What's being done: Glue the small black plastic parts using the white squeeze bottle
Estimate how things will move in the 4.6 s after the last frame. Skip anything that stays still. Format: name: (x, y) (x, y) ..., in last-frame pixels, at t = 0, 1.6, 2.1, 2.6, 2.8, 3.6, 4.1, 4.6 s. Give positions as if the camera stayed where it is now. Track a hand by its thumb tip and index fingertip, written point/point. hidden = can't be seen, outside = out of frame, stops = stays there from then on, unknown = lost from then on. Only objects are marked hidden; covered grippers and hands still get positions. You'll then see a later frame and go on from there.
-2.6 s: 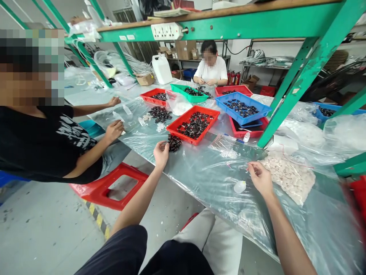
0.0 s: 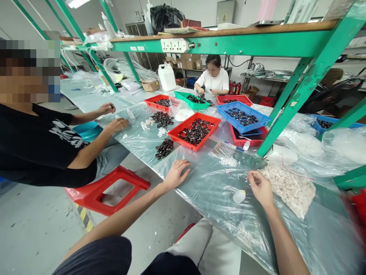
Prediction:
large handful of black plastic parts: (162, 119) (162, 119) (162, 119) (162, 119) (162, 119) (167, 115) (169, 112) (167, 109)

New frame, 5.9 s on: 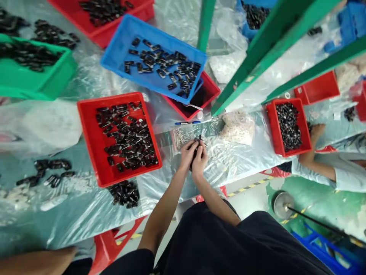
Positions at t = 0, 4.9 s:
large handful of black plastic parts: (196, 150) (217, 141)
left hand: (198, 143)/(198, 144) (206, 163)/(205, 160)
right hand: (201, 147)/(198, 141) (262, 132)/(255, 133)

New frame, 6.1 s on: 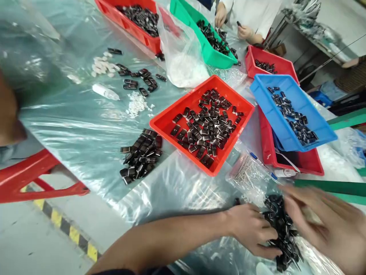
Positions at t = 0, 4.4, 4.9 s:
left hand: (281, 257)/(265, 236) outside (186, 274)/(191, 260)

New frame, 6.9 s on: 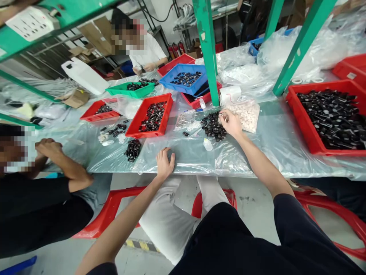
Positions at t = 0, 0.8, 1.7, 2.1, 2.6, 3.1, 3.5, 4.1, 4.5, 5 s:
white squeeze bottle: (208, 144) (208, 144) (208, 144) (206, 144) (185, 112) (185, 117) (185, 118) (185, 116) (187, 120) (188, 118)
small black plastic part: hidden hidden hidden hidden hidden (208, 134) (204, 138) (209, 124) (210, 116) (209, 115)
left hand: (172, 154)/(171, 149) (189, 133)/(191, 130) (197, 127)/(200, 127) (207, 148)/(206, 143) (187, 111)/(187, 112) (187, 116)/(187, 115) (188, 117)/(187, 115) (185, 115)/(189, 115) (182, 112)/(190, 116) (186, 114)/(190, 116)
right hand: (220, 116)/(219, 114) (219, 112)/(221, 111) (212, 111)/(217, 112) (209, 118)/(208, 119) (209, 122)/(211, 128) (202, 133)/(205, 136) (199, 136)/(202, 139) (205, 122)/(206, 128) (209, 116)/(208, 115) (207, 115)/(210, 115)

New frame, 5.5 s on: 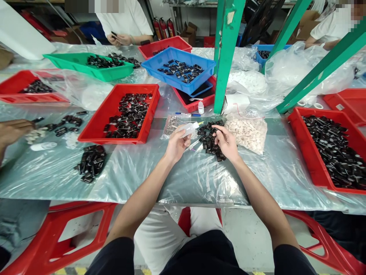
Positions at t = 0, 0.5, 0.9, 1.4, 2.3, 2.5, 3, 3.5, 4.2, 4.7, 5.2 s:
right hand: (217, 129)/(211, 126) (211, 135)/(208, 130) (211, 135)/(209, 131) (211, 135)/(207, 132) (212, 136)/(207, 133) (212, 136)/(207, 133) (212, 136)/(207, 133) (212, 136)/(206, 133) (212, 136)/(206, 134) (214, 133)/(206, 133) (211, 136)/(207, 131)

